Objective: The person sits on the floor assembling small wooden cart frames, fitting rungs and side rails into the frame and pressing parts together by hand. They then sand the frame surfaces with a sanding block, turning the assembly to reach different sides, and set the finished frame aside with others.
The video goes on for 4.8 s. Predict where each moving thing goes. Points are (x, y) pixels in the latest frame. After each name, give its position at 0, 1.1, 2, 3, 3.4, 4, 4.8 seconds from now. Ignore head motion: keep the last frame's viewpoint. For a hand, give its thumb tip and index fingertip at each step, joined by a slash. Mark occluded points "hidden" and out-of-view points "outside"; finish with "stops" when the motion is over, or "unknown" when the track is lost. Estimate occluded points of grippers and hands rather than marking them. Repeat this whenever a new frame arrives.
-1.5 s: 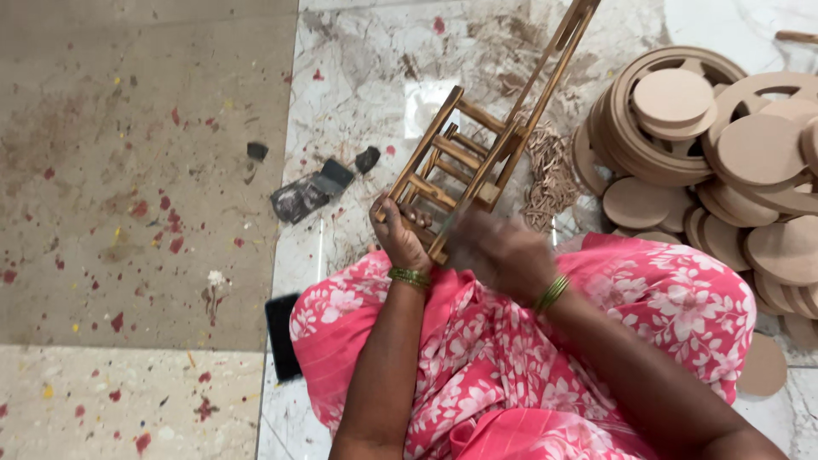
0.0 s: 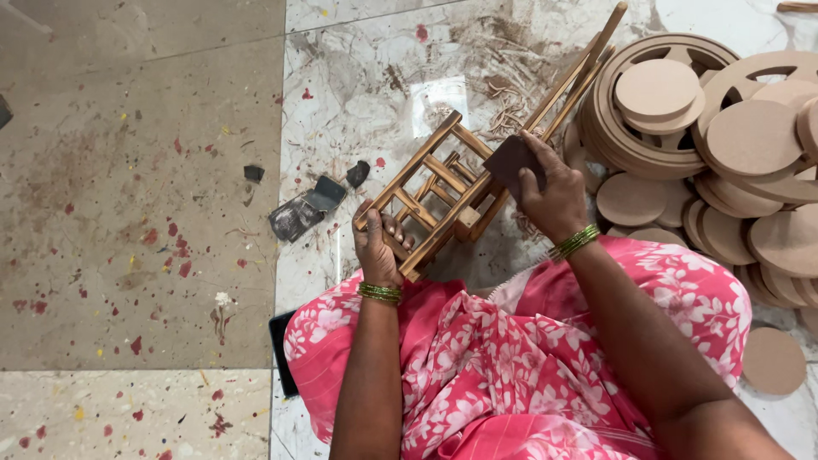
wooden cart frame: (445, 192) (448, 200) (472, 188) (472, 196) (477, 189) (473, 192) (443, 181)
brown sandpaper piece: (511, 164) (505, 165) (428, 191) (450, 170) (400, 228) (438, 174) (542, 147)
left hand: (370, 214)/(370, 203) (386, 231)/(380, 215) (440, 237)/(427, 203) (448, 236)/(440, 227) (444, 231)/(438, 208) (446, 223)/(434, 198) (403, 212)/(324, 217)
right hand: (518, 174)/(517, 134) (515, 175)/(502, 142) (449, 193)/(427, 181) (471, 197)/(444, 190) (428, 251)/(399, 241) (465, 195)/(435, 190) (559, 164)/(547, 132)

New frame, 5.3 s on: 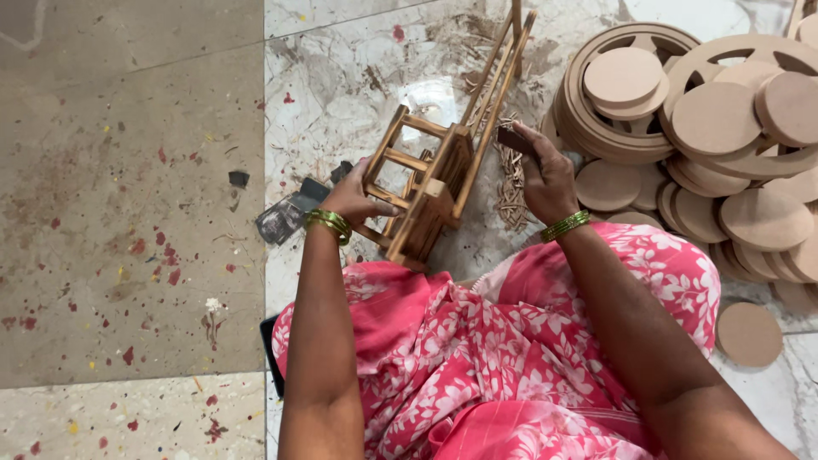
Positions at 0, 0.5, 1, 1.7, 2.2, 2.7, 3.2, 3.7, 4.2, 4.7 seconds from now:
wooden cart frame: (432, 179) (430, 128) (402, 160) (406, 156) stops
brown sandpaper piece: (514, 139) (543, 127) (520, 143) (496, 168) (463, 206) (476, 184) (460, 215) (474, 190) (466, 207) (479, 186)
left hand: (397, 215)/(371, 156) (406, 145)/(414, 140) (409, 189)/(398, 174) (451, 215)/(440, 193) (452, 216)/(444, 194) (447, 213)/(449, 198) stops
right hand: (527, 157)/(518, 123) (550, 148)/(550, 109) (520, 161)/(509, 140) (498, 178)/(499, 146) (494, 230)/(467, 206) (494, 201)/(474, 188) (486, 216)/(465, 203) (497, 204)/(470, 196) (487, 208)/(465, 204) (499, 207)/(472, 199)

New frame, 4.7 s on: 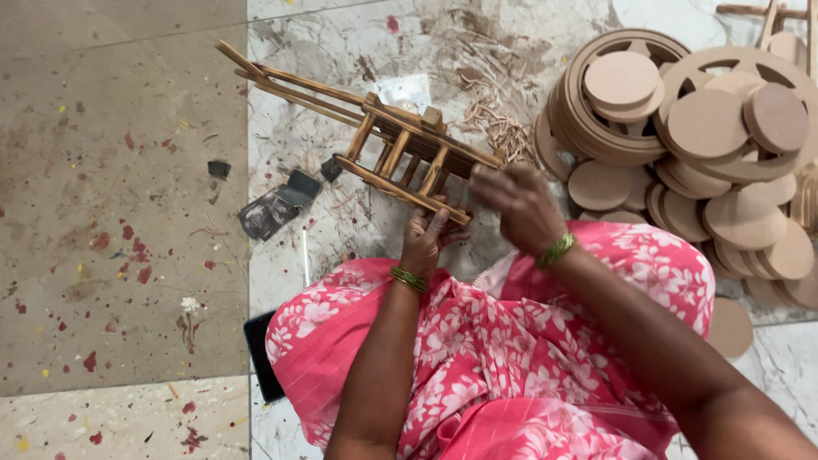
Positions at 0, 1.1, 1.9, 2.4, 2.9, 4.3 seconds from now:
wooden cart frame: (401, 151) (439, 153) (445, 138) stops
brown sandpaper piece: (477, 183) (531, 172) (509, 151) (447, 185) (493, 166) (524, 140)
left hand: (443, 212)/(444, 199) (386, 179)/(389, 169) (407, 183)/(412, 172) (420, 182)/(426, 170) (423, 183)/(431, 172) (410, 181)/(420, 166)
right hand: (496, 204)/(469, 196) (527, 187)/(535, 149) (526, 177)/(516, 135) (478, 197)/(443, 177) (517, 170)/(492, 153) (548, 162)/(529, 127)

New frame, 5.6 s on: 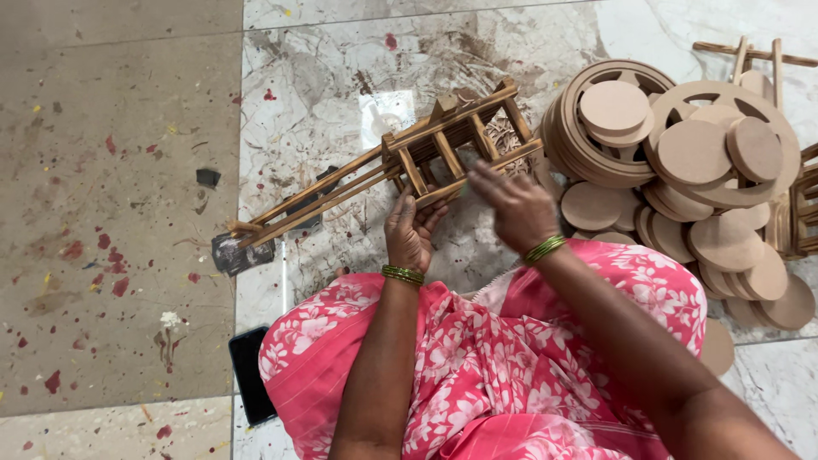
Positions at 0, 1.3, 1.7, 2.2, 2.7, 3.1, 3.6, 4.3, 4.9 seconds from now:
wooden cart frame: (445, 151) (425, 153) (417, 199) (405, 183) (410, 189) (415, 182) (422, 173) stops
brown sandpaper piece: (476, 179) (545, 145) (526, 154) (503, 168) (507, 167) (447, 204) (473, 190) (433, 210) (428, 216)
left hand: (408, 197)/(417, 182) (404, 184)/(400, 165) (361, 159)/(360, 152) (400, 202)/(383, 182) (424, 248)/(427, 226) (431, 233)/(433, 217) (441, 223)/(424, 213) (439, 220)/(429, 209) (430, 221)/(415, 212)
right hand: (505, 196)/(472, 174) (545, 156)/(542, 134) (527, 161)/(521, 143) (506, 176)/(496, 163) (508, 176)/(503, 151) (454, 220)/(444, 192) (479, 212)/(472, 174) (471, 219)/(425, 194) (467, 241)/(426, 210)

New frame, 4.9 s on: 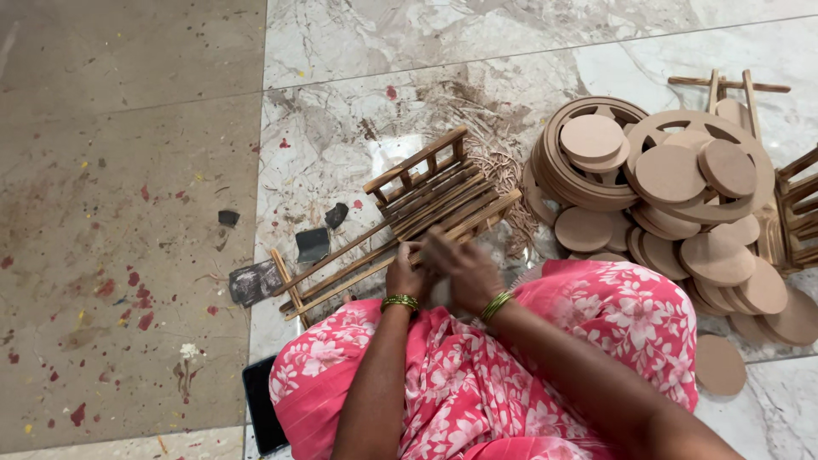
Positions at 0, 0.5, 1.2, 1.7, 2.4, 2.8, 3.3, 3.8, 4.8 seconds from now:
brown sandpaper piece: (429, 248) (489, 208) (471, 220) (485, 206) (482, 203) (428, 236) (411, 249) (457, 216) (480, 208)
left hand: (433, 254)/(419, 246) (438, 249)/(416, 240) (434, 246)/(410, 237) (433, 245)/(404, 230) (437, 241)/(408, 225) (427, 244)/(403, 224) (423, 246)/(401, 220) (433, 244)/(403, 227) (430, 252)/(404, 231)
right hand: (468, 270)/(427, 242) (510, 235)/(489, 196) (500, 239)/(471, 207) (508, 231)/(485, 195) (492, 227)/(484, 184) (451, 240)/(421, 219) (437, 257)/(410, 230) (464, 253)/(458, 210) (501, 220)/(477, 194)

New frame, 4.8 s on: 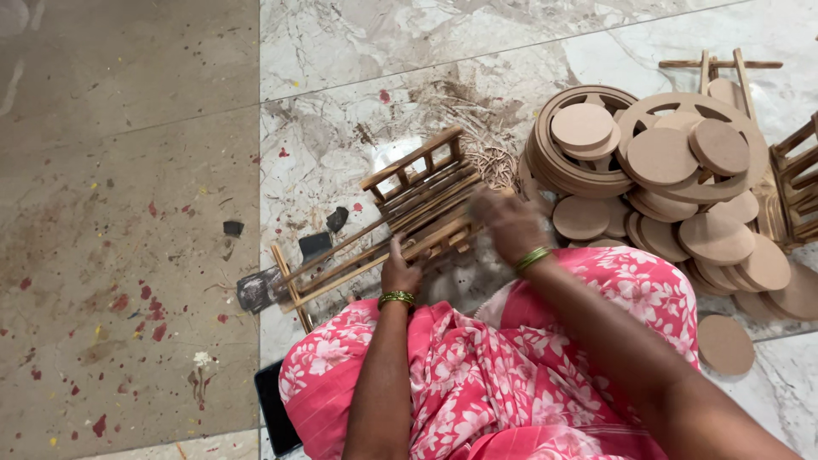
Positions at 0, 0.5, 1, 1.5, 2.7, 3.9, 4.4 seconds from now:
wooden cart frame: (424, 207) (413, 213) (418, 218) (416, 232) (376, 230) (384, 243) (384, 243)
brown sandpaper piece: (478, 204) (471, 235) (498, 188) (478, 209) (484, 206) (475, 260) (478, 263)
dark green sandpaper square: (314, 245) (314, 245) (314, 245) (314, 245) (314, 245) (319, 153) (318, 165)
left hand: (432, 251)/(405, 232) (370, 246)/(343, 239) (423, 243)/(381, 239) (394, 248)/(379, 215) (405, 274)/(386, 235) (339, 188)/(332, 176) (365, 201)/(366, 183)
right hand: (499, 214)/(474, 190) (479, 248)/(453, 230) (497, 200)/(490, 178) (482, 218)/(471, 200) (485, 218)/(478, 204) (472, 265)/(473, 248) (481, 272)/(473, 251)

